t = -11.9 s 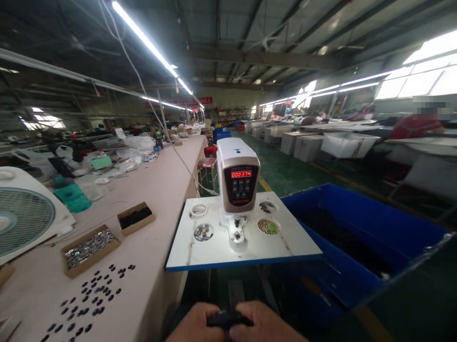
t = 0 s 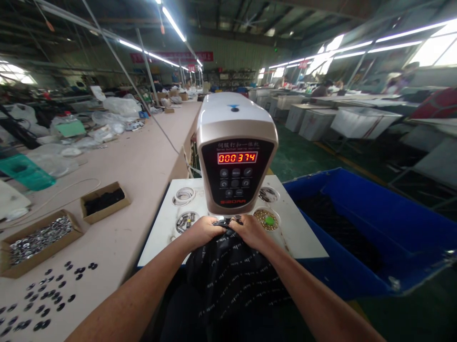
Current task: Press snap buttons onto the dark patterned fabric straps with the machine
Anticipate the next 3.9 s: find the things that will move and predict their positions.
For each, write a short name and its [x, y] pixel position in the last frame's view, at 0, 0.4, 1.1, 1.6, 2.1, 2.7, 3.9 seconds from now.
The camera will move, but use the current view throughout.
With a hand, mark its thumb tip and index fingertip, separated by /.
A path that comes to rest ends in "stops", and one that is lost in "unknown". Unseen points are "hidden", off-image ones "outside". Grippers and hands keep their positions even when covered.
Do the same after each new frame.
dark patterned fabric piece: [236, 266] [235, 266] [235, 268] [234, 274] [230, 274] [224, 270] [227, 270]
left hand: [225, 231]/[225, 233] [225, 228]/[227, 229] [225, 228]/[225, 230] [226, 229]/[224, 232] [223, 230]/[219, 228] stops

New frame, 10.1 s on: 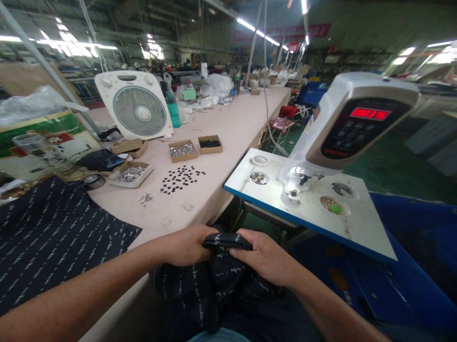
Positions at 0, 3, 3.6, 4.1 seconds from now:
dark patterned fabric piece: [211, 280] hidden [251, 316] [252, 330]
small black snap button: hidden [204, 198] [254, 275] [251, 290]
left hand: [207, 255]/[218, 257] [245, 273]/[242, 266] [239, 287]/[250, 282] [240, 302]/[248, 296]
right hand: [231, 251]/[236, 254] [206, 194]/[207, 197] [257, 277]/[255, 267] [255, 294]/[249, 276]

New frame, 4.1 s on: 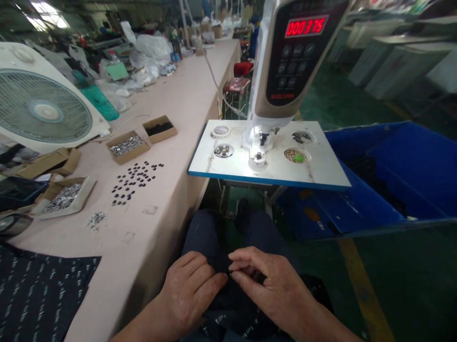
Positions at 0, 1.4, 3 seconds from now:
dark patterned fabric piece: [236, 314] [224, 305] [214, 297]
left hand: [220, 291]/[228, 280] [211, 282]/[221, 279] [225, 293]/[216, 289]
right hand: [234, 274]/[225, 260] [237, 285]/[218, 269] [231, 280]/[218, 256]

